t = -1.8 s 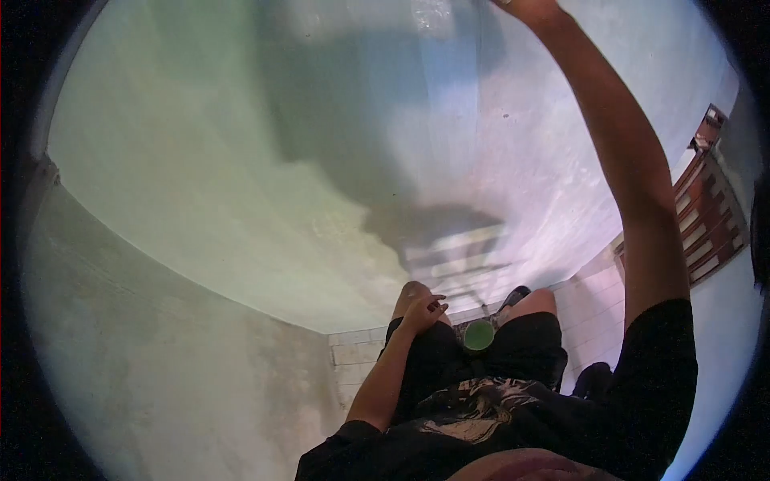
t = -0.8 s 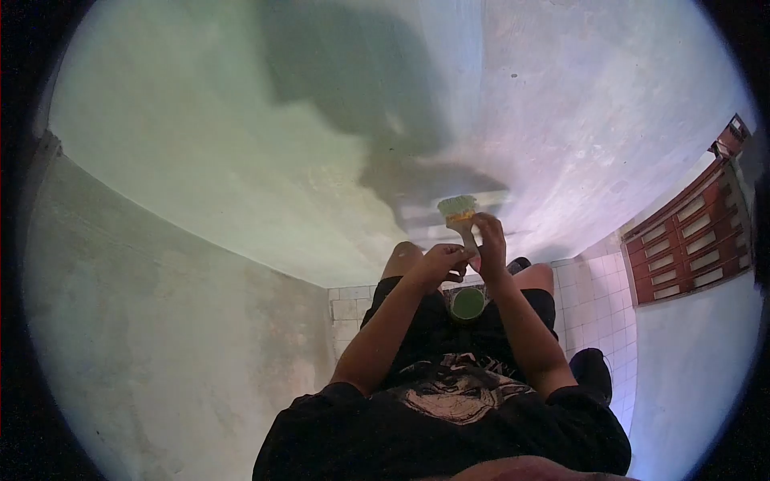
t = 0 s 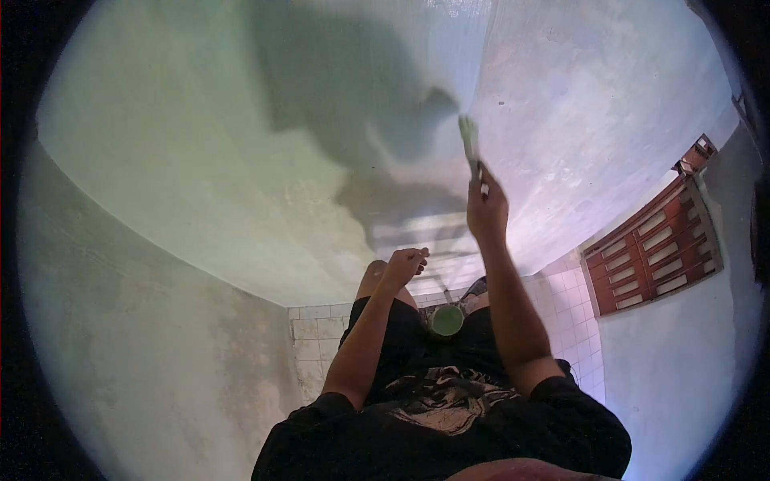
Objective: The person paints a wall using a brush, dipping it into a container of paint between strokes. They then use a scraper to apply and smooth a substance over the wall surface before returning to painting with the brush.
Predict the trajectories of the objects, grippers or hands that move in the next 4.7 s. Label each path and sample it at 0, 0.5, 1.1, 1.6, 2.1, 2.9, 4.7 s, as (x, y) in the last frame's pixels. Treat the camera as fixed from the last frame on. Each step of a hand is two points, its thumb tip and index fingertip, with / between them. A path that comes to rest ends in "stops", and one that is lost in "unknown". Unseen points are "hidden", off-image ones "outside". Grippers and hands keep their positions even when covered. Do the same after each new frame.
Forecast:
wide paint brush: (472, 150) (448, 146) (453, 107) (439, 178) (464, 104) (466, 58) outside
left hand: (425, 251)/(427, 257) (420, 265)/(422, 269) (428, 271)/(427, 274) (425, 272)/(426, 274) (426, 273)/(426, 275) (427, 272)/(427, 275) (431, 278)/(429, 281)
right hand: (474, 181)/(480, 165) (447, 171)/(450, 154) (466, 116)/(469, 116) (439, 197)/(444, 184) (465, 121)/(477, 115) (476, 65)/(481, 70) outside

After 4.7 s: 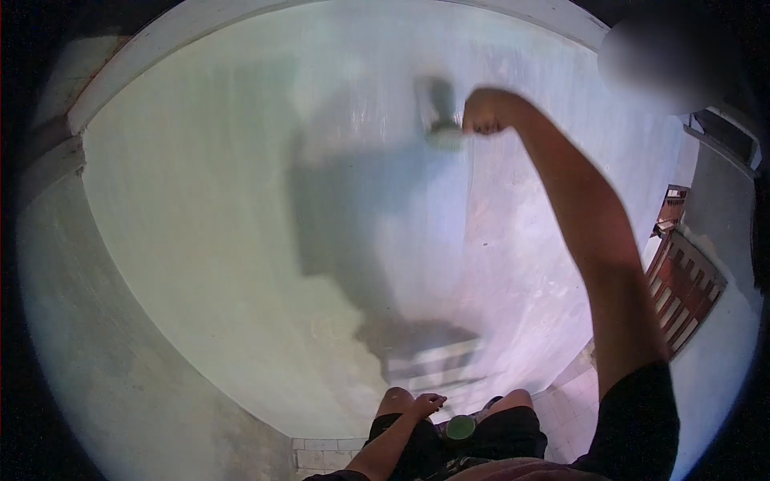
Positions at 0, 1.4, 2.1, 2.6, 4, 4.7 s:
wide paint brush: (455, 133) hidden (464, 59) hidden (438, 321) (443, 323)
right hand: (470, 134)/(477, 129) (463, 6)/(461, 0) (474, 47)/(477, 53) (478, 44)/(474, 44) (442, 328)/(444, 322) (444, 330)/(448, 328)

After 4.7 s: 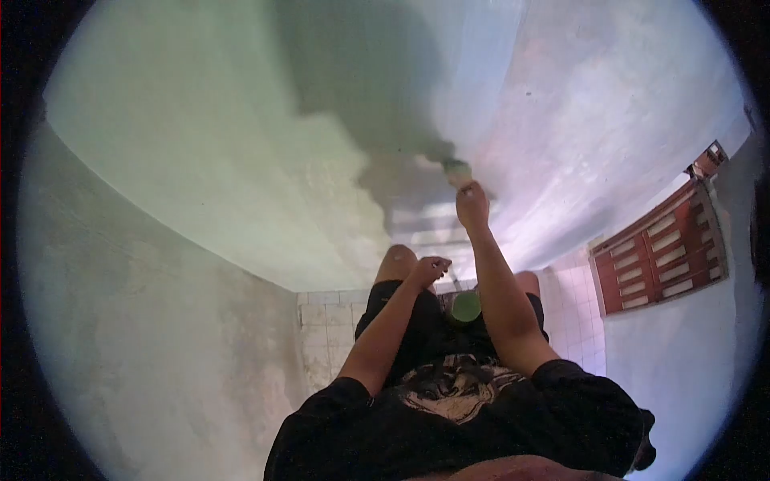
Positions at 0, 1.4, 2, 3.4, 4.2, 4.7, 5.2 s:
wide paint brush: (461, 178) (503, 246) (484, 256) (561, 86) (497, 24) (466, 110) (461, 172)
left hand: (449, 263)/(449, 263) (459, 273)/(454, 271) (463, 272)/(459, 263) (448, 249)/(437, 231) stops
right hand: (462, 186)/(465, 185) (502, 257)/(503, 252) (490, 252)/(480, 259) (573, 117)/(573, 102) (503, 61)/(502, 39) (485, 132)/(481, 127) (464, 185)/(460, 177)

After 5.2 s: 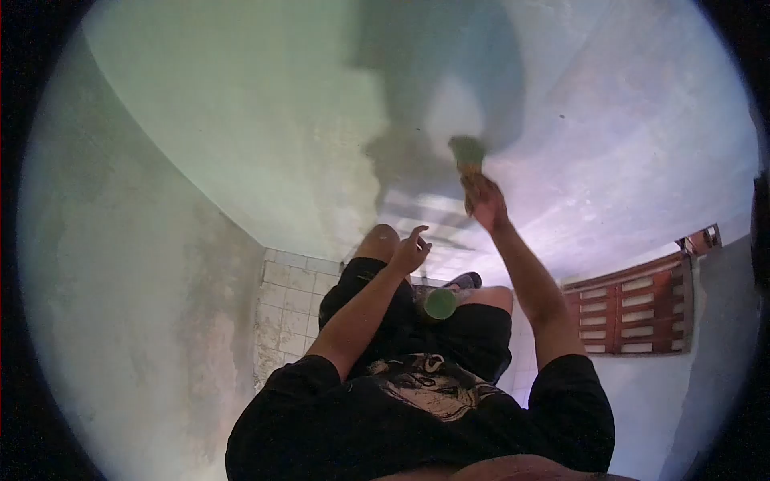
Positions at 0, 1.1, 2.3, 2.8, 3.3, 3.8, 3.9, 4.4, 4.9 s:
wide paint brush: (470, 172) (482, 260) (481, 263) (487, 259) (507, 266) (507, 267) (506, 268) (488, 284) (471, 287)
left hand: (429, 246)/(425, 227) (426, 270)/(429, 273) (443, 315)/(448, 290) (436, 322)/(455, 289) unknown
right hand: (470, 186)/(468, 177) (492, 261)/(491, 257) (493, 261)/(491, 259) (499, 264)/(499, 261) (528, 271)/(520, 267) (531, 271)/(523, 267) (530, 271)/(524, 266) (507, 287)/(506, 281) (471, 295)/(471, 287)

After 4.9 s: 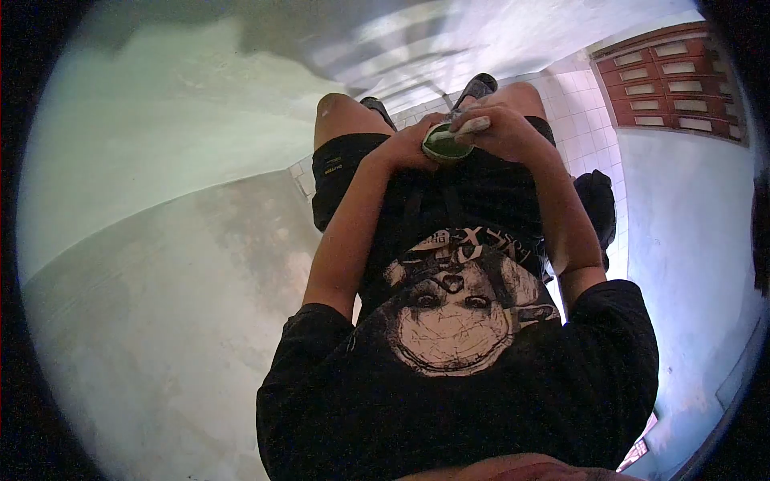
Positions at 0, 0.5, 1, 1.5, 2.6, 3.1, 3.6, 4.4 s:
wide paint brush: (460, 129) (455, 130) (455, 131) (453, 134) (457, 135) (462, 143) (482, 130) (478, 127)
right hand: (466, 140)/(460, 127) (457, 140)/(449, 128) (457, 143)/(448, 130) (458, 141)/(451, 129) (465, 142)/(455, 130) (472, 154)/(459, 139) (498, 137)/(497, 126) (502, 132)/(500, 123)

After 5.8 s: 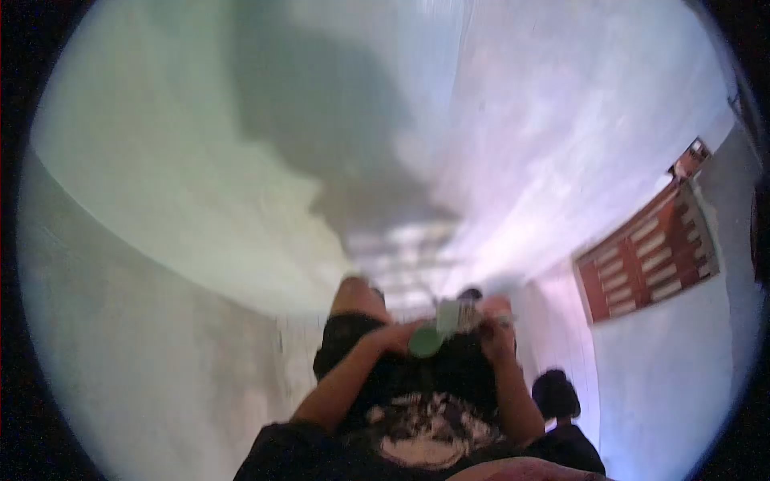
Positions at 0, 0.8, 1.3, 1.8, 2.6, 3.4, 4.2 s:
wide paint brush: (467, 316) (470, 265) (544, 145) outside hidden outside outside
left hand: (414, 359)/(430, 317) (424, 356)/(426, 317) (430, 348)/(428, 326) (432, 350)/(427, 326) (434, 337)/(426, 330) stops
right hand: (483, 321)/(485, 314) (483, 271)/(474, 262) (557, 163)/(546, 144) (599, 15)/(591, 8) unknown

